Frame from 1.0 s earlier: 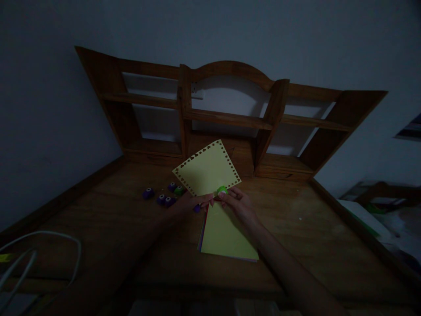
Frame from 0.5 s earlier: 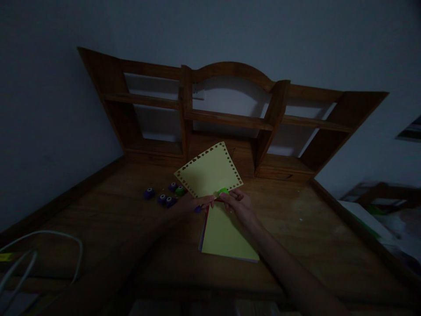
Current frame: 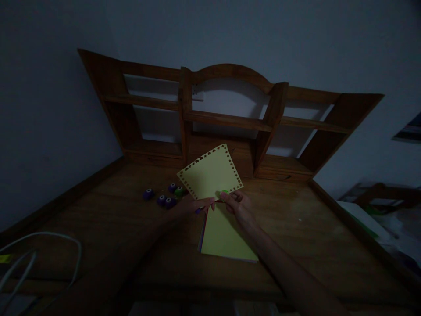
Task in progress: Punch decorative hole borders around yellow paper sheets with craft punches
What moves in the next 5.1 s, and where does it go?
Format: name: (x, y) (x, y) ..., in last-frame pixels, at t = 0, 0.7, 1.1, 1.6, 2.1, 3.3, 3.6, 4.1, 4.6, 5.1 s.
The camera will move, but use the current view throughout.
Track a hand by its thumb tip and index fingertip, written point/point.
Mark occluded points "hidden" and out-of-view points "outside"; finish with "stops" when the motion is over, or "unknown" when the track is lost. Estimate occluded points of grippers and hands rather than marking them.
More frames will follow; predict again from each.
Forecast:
yellow paper sheet with punched border: (210, 175) (207, 176) (203, 173) (206, 175) (206, 176) (206, 175) (203, 172) (190, 168) (179, 173) (187, 181)
green craft punch: (224, 193) (223, 192) (222, 195) (219, 194) (221, 194) (220, 195) (218, 197) (218, 199) (230, 191) (232, 191)
left hand: (213, 198)/(213, 205) (209, 192)/(209, 184) (208, 190)/(207, 181) (210, 193)/(207, 182) (209, 194)/(207, 183) (209, 194)/(207, 183) (208, 192)/(204, 180) (200, 182)/(201, 184) (194, 181)/(193, 182) (199, 184)/(198, 189)
right hand: (222, 194)/(231, 202) (219, 195)/(223, 195) (220, 196)/(220, 196) (218, 197)/(223, 195) (219, 196)/(223, 195) (217, 198)/(224, 198) (216, 201)/(220, 196) (220, 196)/(219, 198) (235, 182)/(229, 189) (239, 182)/(227, 190)

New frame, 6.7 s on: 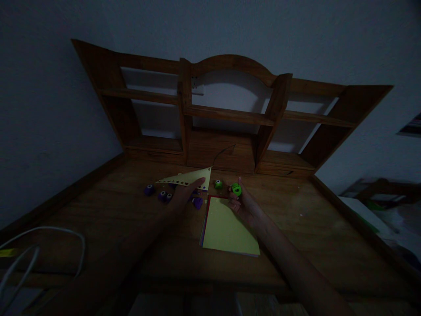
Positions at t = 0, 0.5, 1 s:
yellow paper sheet with punched border: (189, 179) (190, 180) (198, 166)
green craft punch: (236, 190) (235, 190) (224, 191)
right hand: (241, 179)/(234, 189) (236, 182)/(230, 189) (226, 190)/(226, 187)

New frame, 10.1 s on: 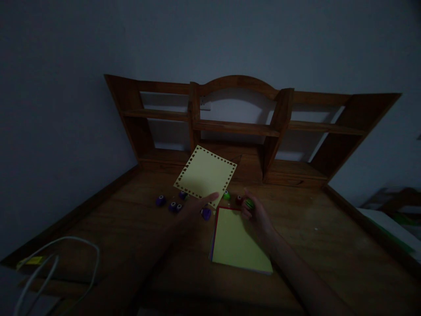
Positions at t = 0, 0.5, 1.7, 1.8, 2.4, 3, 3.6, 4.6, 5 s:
yellow paper sheet with punched border: (205, 176) (216, 182) (231, 176) (231, 176) (231, 175) (231, 175) (201, 159) (160, 165) (158, 164)
green craft punch: (249, 205) (250, 201) (254, 201) (254, 201) (255, 201) (254, 201) (249, 202) (222, 207) (212, 205)
left hand: (217, 194)/(215, 187) (222, 205)/(219, 192) (216, 192)/(216, 195) (216, 192)/(216, 195) (216, 193)/(216, 193) (216, 192)/(216, 195) (200, 180)/(201, 187) (175, 171)/(186, 183) (169, 172)/(183, 181)
right hand: (246, 192)/(247, 203) (237, 197)/(238, 199) (241, 195)/(243, 202) (241, 194)/(243, 203) (242, 194)/(243, 200) (242, 194)/(242, 200) (239, 194)/(234, 204) (215, 212)/(221, 204) (209, 207)/(209, 199)

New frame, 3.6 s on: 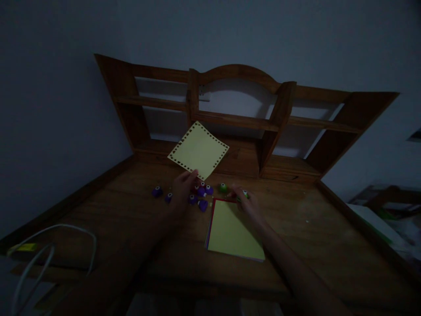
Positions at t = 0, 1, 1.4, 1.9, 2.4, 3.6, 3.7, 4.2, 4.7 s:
yellow paper sheet with punched border: (199, 151) (156, 155) (154, 155) (148, 161) (151, 162) (159, 158) (159, 159) (161, 159) (164, 160)
green craft punch: (245, 195) (220, 199) (210, 196) (208, 197) (207, 198) hidden hidden (209, 199) (209, 199)
red craft punch: hidden (193, 189) (193, 189) (193, 189) (193, 189) (195, 189) (196, 186) (218, 174) (230, 189)
left hand: (197, 172)/(199, 179) (172, 162)/(183, 175) (166, 163)/(180, 173) (164, 164)/(175, 173) (168, 164)/(176, 173) (172, 164)/(182, 174) (172, 164)/(182, 174) (175, 165)/(184, 176) (178, 166)/(185, 176)
right hand: (236, 187)/(231, 196) (212, 204)/(217, 196) (206, 199)/(206, 191) (208, 197)/(208, 193) (210, 196)/(208, 195) (196, 192)/(194, 186) (196, 188)/(196, 182) (217, 176)/(218, 170) (222, 192)/(224, 190)

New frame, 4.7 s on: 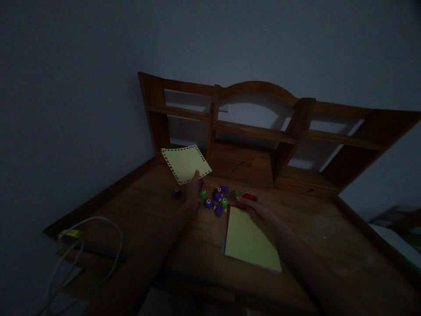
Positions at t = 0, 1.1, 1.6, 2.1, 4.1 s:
yellow paper sheet with punched border: (187, 164) (214, 168) (222, 172) (231, 177) (225, 181)
red craft punch: (248, 197) (251, 201) (259, 196) (241, 233) (253, 198)
left hand: (199, 170)/(204, 180) (222, 181)/(221, 195) unknown
right hand: (240, 199)/(241, 197) (254, 200)/(249, 198) (264, 193)/(256, 193) (259, 198)/(252, 201) (257, 197)/(256, 195)

